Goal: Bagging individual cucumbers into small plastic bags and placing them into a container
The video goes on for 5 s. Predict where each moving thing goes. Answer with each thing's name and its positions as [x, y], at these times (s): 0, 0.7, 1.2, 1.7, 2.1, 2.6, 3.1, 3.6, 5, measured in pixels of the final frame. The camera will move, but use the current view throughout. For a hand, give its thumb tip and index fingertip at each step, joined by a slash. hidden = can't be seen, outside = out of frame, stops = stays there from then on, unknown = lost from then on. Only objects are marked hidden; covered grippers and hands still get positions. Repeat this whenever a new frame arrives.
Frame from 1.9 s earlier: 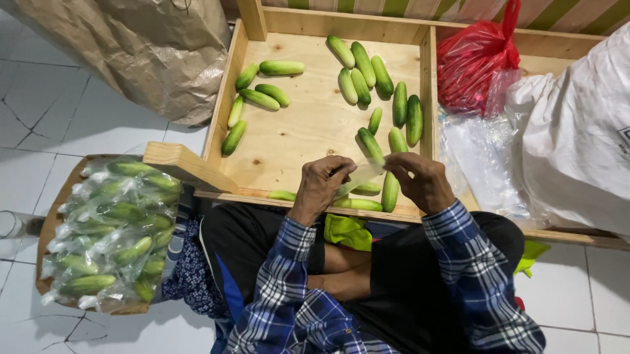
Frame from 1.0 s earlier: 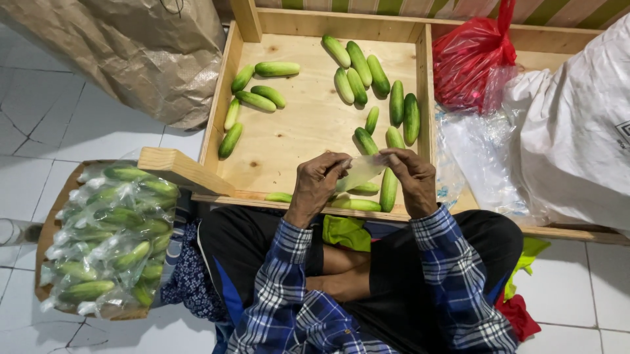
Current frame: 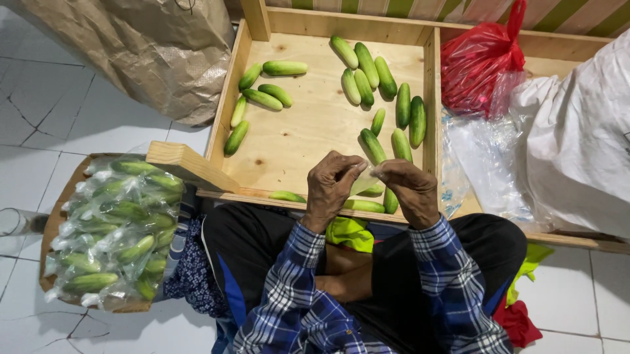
cucumber in a small clear plastic bag: [363, 182] [364, 192] [361, 201] [361, 192] [358, 197] [357, 190] [357, 192] [349, 209] [354, 211]
left hand: [365, 164]/[364, 161] [376, 179]/[367, 168] [364, 184]/[366, 177] [376, 180]/[369, 170] [375, 179]/[369, 173] [373, 185]/[368, 179] [372, 184]/[375, 175] [360, 180]/[368, 183] [356, 179]/[358, 177]
right hand: [375, 177]/[379, 170] [376, 185]/[381, 174] [381, 176]/[388, 169] [377, 180]/[381, 172] [375, 186]/[379, 174] [364, 185]/[371, 176] [365, 183]/[367, 177] [370, 183]/[369, 172] [365, 183]/[366, 166]

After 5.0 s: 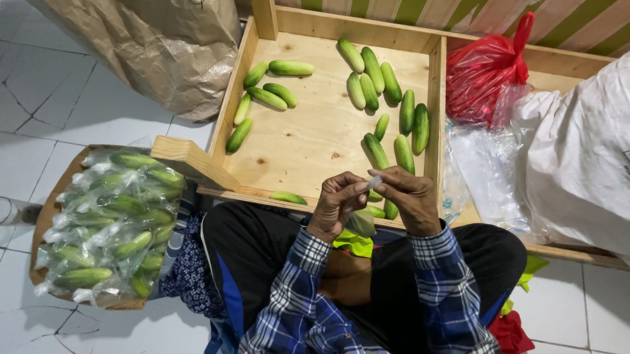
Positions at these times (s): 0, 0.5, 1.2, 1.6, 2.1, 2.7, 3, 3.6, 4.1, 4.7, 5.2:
cucumber in a small clear plastic bag: [361, 216] [349, 204] [344, 185] [332, 188] [329, 186] [329, 190] [334, 192] [331, 177] [336, 192] [327, 199] [327, 195]
left hand: [364, 184]/[366, 183] [364, 184]/[365, 178] [335, 179]/[340, 194] [334, 192]/[336, 194] [346, 200]/[345, 195] [312, 196]/[315, 191] [326, 195]/[326, 198] [337, 196]/[340, 191] [325, 203]/[327, 193] [316, 202]/[313, 193] [321, 202]/[314, 196]
right hand: [374, 188]/[376, 171] [370, 183]/[372, 175] [352, 203]/[350, 197] [344, 216]/[344, 210] [337, 215]/[337, 211] [341, 213]/[341, 208] [345, 211]/[346, 206] [335, 212]/[334, 207] [334, 203]/[332, 201] [328, 191]/[327, 190] [327, 196]/[328, 193]

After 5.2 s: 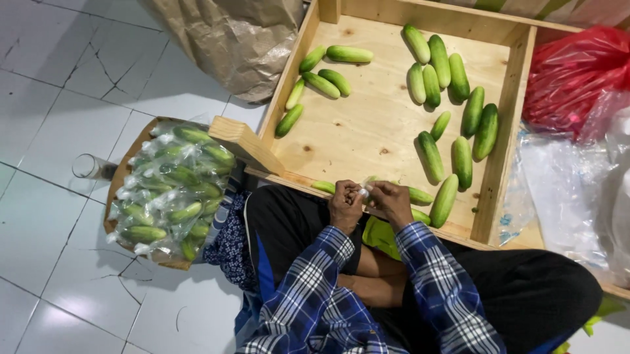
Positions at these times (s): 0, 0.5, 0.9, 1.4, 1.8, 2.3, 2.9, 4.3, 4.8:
cucumber in a small clear plastic bag: [368, 189] [371, 186] [374, 187] [367, 184] [365, 190] [364, 188] [362, 187] [360, 193] [253, 205]
left hand: [361, 194]/[355, 187] [359, 195]/[354, 187] [360, 193]/[352, 187] [360, 192]/[358, 184] [359, 193]/[354, 192] [362, 193]/[362, 190] [357, 188]/[358, 192] [319, 191]/[323, 193] [181, 213]/[185, 213]
right hand: [368, 190]/[370, 187] [362, 200]/[365, 188] [364, 197]/[367, 189] [367, 195]/[367, 193] [364, 199]/[364, 197] [366, 196]/[366, 192] [359, 200]/[365, 183] [350, 207]/[354, 172] [245, 220]/[244, 197]

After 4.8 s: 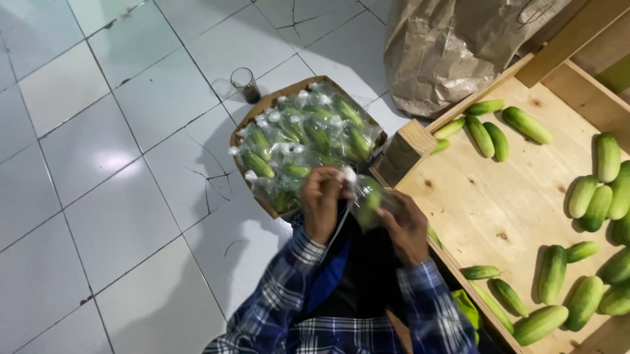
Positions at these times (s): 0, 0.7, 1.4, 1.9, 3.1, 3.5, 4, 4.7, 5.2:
cucumber in a small clear plastic bag: [369, 200] [302, 148] [300, 143] stops
small green cucumber: [479, 272] [479, 272] [479, 272] [479, 272] [484, 266] [489, 258] [493, 259] [564, 302] [579, 331]
neon yellow-green cloth: [466, 310] [466, 310] [466, 310] [466, 310] [466, 310] [466, 310] [437, 294] [539, 341] [557, 344]
left hand: [339, 174]/[339, 176] [269, 128]/[263, 130] [287, 140]/[279, 129] [408, 196]/[415, 187] [476, 272]/[483, 259] [481, 263]/[471, 251] [486, 263]/[477, 250] [538, 292]/[543, 273] [529, 332]/[558, 305]
right hand: [370, 212]/[382, 193] [314, 180]/[315, 159] [349, 181]/[345, 174] [399, 206]/[396, 197] [477, 270]/[482, 261] [482, 287]/[491, 284] [436, 305]/[446, 296] [519, 353]/[560, 353] [533, 345]/[572, 348]

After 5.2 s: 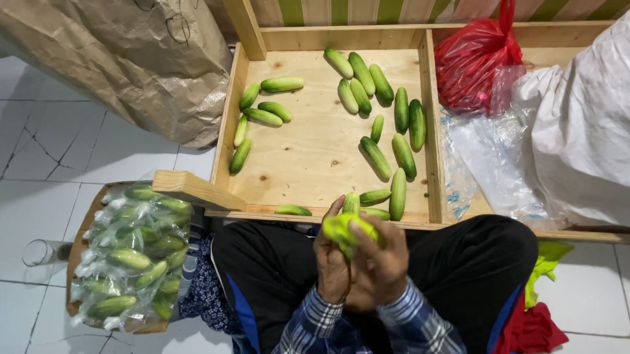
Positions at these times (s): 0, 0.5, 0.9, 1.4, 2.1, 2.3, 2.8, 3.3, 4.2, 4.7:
small green cucumber: [350, 209] [350, 211] [357, 213] [362, 225] [358, 218] [358, 214] [354, 226] [354, 211] [365, 220] [345, 205]
neon yellow-green cloth: [348, 231] [349, 230] [349, 230] [370, 216] [364, 223] [354, 229] [364, 216] [360, 227] [379, 206] [367, 234]
left hand: [346, 234]/[343, 201] [343, 230]/[344, 203] [348, 236]/[351, 210] [362, 236]/[362, 215] [349, 235]/[346, 205] [350, 237]/[348, 211] [345, 229]/[361, 214] [343, 232]/[358, 221] [362, 231]/[370, 215] [341, 212]/[344, 198]
right hand: [348, 243]/[352, 226] [358, 241]/[354, 225] [358, 240]/[363, 221] [379, 228]/[386, 207] [375, 236]/[383, 210] [368, 240]/[372, 219] [374, 230]/[381, 207] [370, 241]/[377, 218] [382, 214]/[391, 194] [359, 235]/[361, 218]

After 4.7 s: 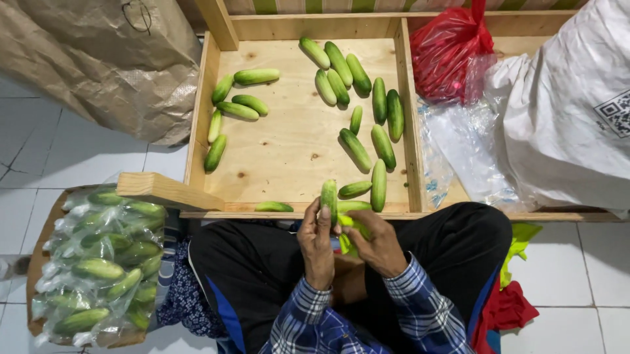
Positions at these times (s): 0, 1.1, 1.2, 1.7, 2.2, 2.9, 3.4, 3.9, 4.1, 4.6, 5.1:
small green cucumber: [329, 201] [423, 158] [432, 156] [441, 165] [443, 163] [419, 157] [371, 169] [346, 186] [355, 185] [362, 208] [367, 213]
small clear plastic bag: hidden hidden hidden hidden [465, 142] [452, 120] [393, 172] [350, 164] [333, 173] [315, 190] [313, 192]
left hand: [325, 208]/[328, 193] [433, 165]/[420, 154] [441, 162]/[430, 150] [442, 170]/[438, 161] [434, 172]/[439, 157] [420, 163]/[419, 152] [366, 173]/[371, 159] [354, 198]/[339, 175] [348, 204]/[336, 179] [321, 203]/[320, 198] [314, 204]/[317, 202]
right hand: [344, 230]/[345, 212] [448, 165]/[449, 165] [453, 163]/[454, 162] [457, 165]/[457, 159] [461, 159]/[463, 156] [463, 127]/[461, 113] [403, 174]/[394, 170] [351, 191]/[358, 172] [347, 187]/[350, 175] [366, 184]/[348, 184] [362, 191]/[356, 188]

